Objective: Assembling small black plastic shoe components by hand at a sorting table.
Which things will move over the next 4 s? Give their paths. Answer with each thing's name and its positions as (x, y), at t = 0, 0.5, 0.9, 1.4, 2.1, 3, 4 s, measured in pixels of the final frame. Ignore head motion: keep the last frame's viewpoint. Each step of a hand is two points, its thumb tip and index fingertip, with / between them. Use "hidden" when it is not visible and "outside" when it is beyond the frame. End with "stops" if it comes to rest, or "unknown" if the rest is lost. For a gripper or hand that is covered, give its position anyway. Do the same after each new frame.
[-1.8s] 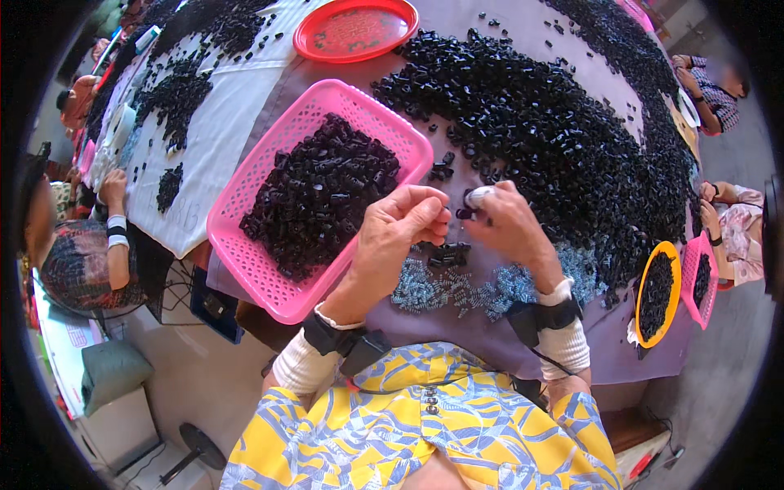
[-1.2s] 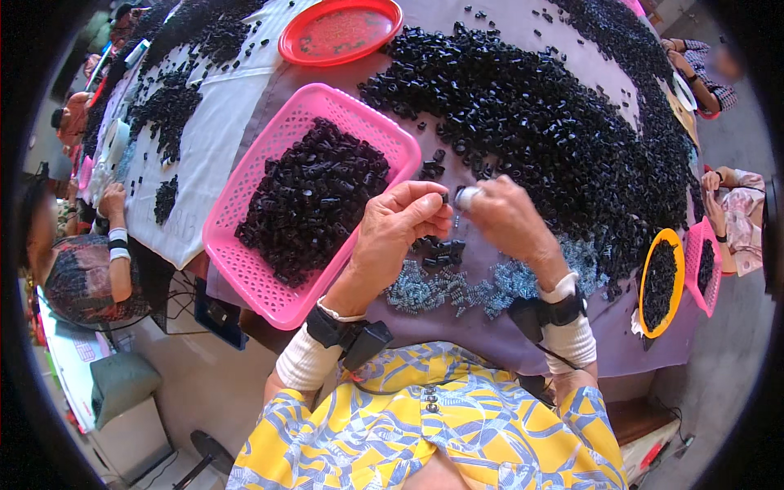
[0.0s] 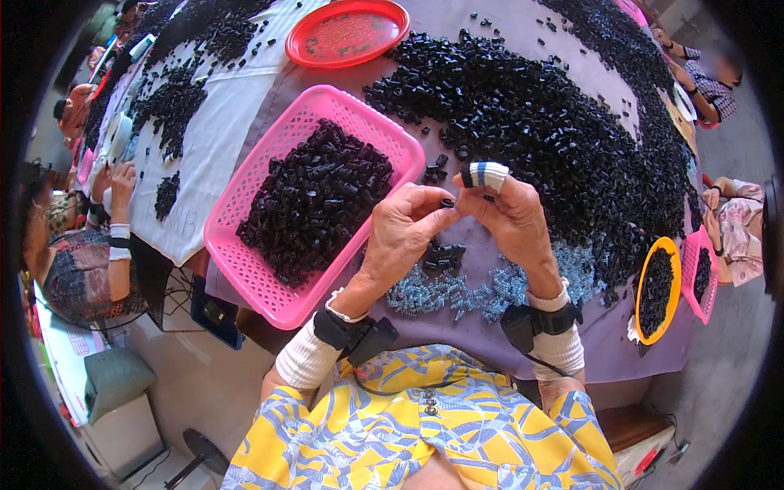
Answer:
small black plastic plunger: (447, 203) (447, 210) (434, 191) (395, 178) (394, 179) (395, 181) (428, 182)
left hand: (449, 213)/(449, 198) (448, 223)/(450, 202) (437, 203)/(437, 186) (403, 185)/(404, 170) (402, 185)/(403, 171) (401, 190)/(401, 174) (433, 191)/(439, 178)
right hand: (463, 200)/(458, 178) (459, 208)/(459, 184) (463, 180)/(466, 158) (460, 181)/(461, 175) (471, 181)/(468, 180) (444, 186)/(441, 183) (453, 205)/(460, 187)

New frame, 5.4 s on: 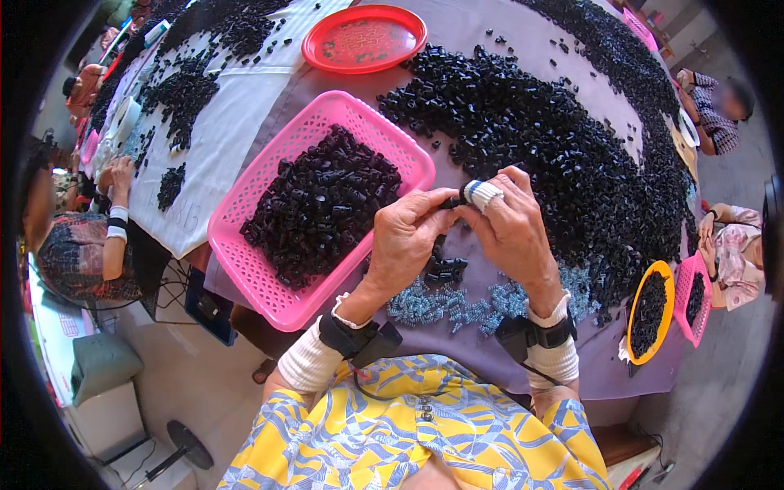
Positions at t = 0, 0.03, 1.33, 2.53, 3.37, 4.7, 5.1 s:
small black plastic plunger: (447, 203) (447, 203) (451, 212) (459, 216) hidden hidden hidden
left hand: (447, 214)/(452, 193) (447, 214)/(452, 193) (445, 221)/(454, 202) (437, 198)/(457, 217) (324, 184)/(359, 197) (450, 216)/(458, 211) (449, 219)/(458, 214)
right hand: (463, 210)/(470, 200) (463, 209)/(470, 200) (470, 220)/(474, 220) (453, 222)/(470, 213) (483, 219)/(486, 213) (499, 224)/(498, 223) (485, 228)/(485, 226)

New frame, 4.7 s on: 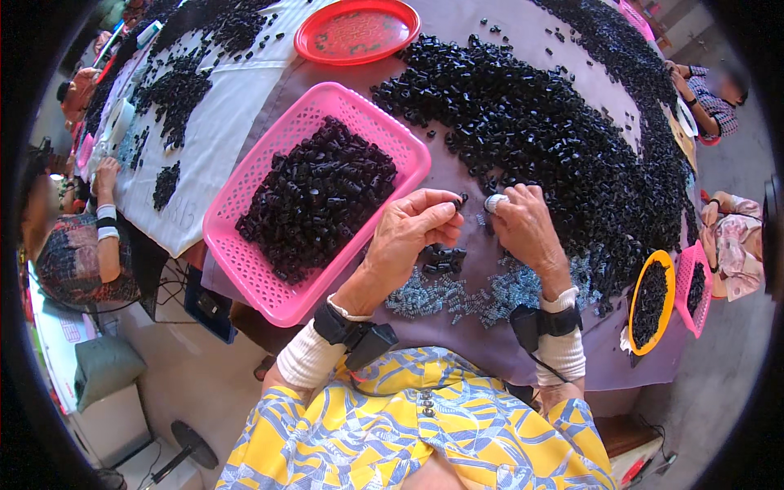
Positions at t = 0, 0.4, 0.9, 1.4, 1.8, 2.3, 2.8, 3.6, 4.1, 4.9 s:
small black plastic plunger: (457, 205) (459, 209) (467, 208) (462, 209) (457, 206) (401, 168) (399, 169) (451, 191) (447, 180) (455, 190)
left hand: (446, 206)/(455, 201) (446, 209)/(455, 204) (458, 211)/(466, 202) (460, 215)/(467, 202) (459, 211)/(465, 198) (397, 176)/(403, 165) (392, 176)/(398, 166) (448, 199)/(453, 189) (441, 190)/(448, 176) (453, 200)/(459, 183)
right hand: (497, 213)/(496, 213) (483, 218)/(483, 215) (488, 204)/(489, 201) (472, 210)/(481, 202) (464, 203)/(474, 197) (470, 215)/(474, 216) (459, 207)/(455, 206) (464, 213)/(473, 205) (460, 200)/(470, 186) (473, 197)/(478, 185)

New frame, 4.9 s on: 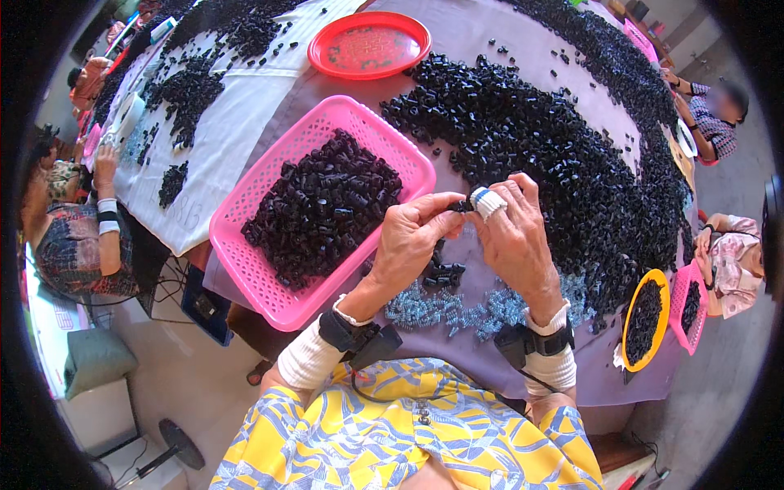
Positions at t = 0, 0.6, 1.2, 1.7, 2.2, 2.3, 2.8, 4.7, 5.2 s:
small black plastic plunger: (457, 207) (460, 206) (459, 214) (459, 216) (460, 213) (457, 214) (469, 202) hidden (405, 179)
small black plastic housing: (468, 205) (472, 204) (468, 212) (470, 215) (468, 211) (465, 211) (474, 200) hidden (405, 174)
left hand: (455, 217)/(461, 200) (455, 215)/(463, 198) (450, 221)/(462, 206) (452, 224)/(463, 207) (451, 223)/(462, 206) (451, 223)/(461, 205) (461, 211)/(467, 199) (451, 212)/(462, 225) (407, 188)/(426, 192)
right hand: (474, 214)/(479, 203) (476, 215)/(482, 207) (479, 223)/(482, 219) (483, 226)/(484, 221) (480, 226)/(478, 220) (478, 224)/(476, 219) (482, 212)/(481, 211) (451, 227)/(470, 221) (472, 209)/(495, 188)

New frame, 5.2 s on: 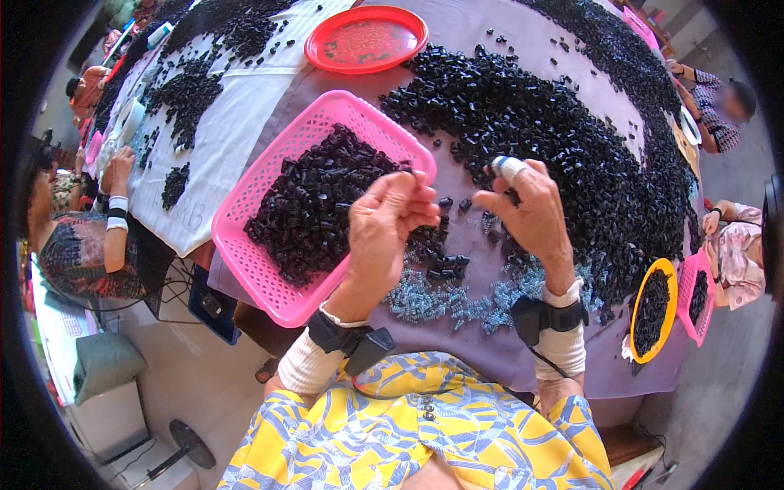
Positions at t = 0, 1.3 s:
left hand: (408, 179)/(427, 183) (460, 213)/(466, 218)
right hand: (475, 199)/(498, 177) (476, 224)/(476, 207)

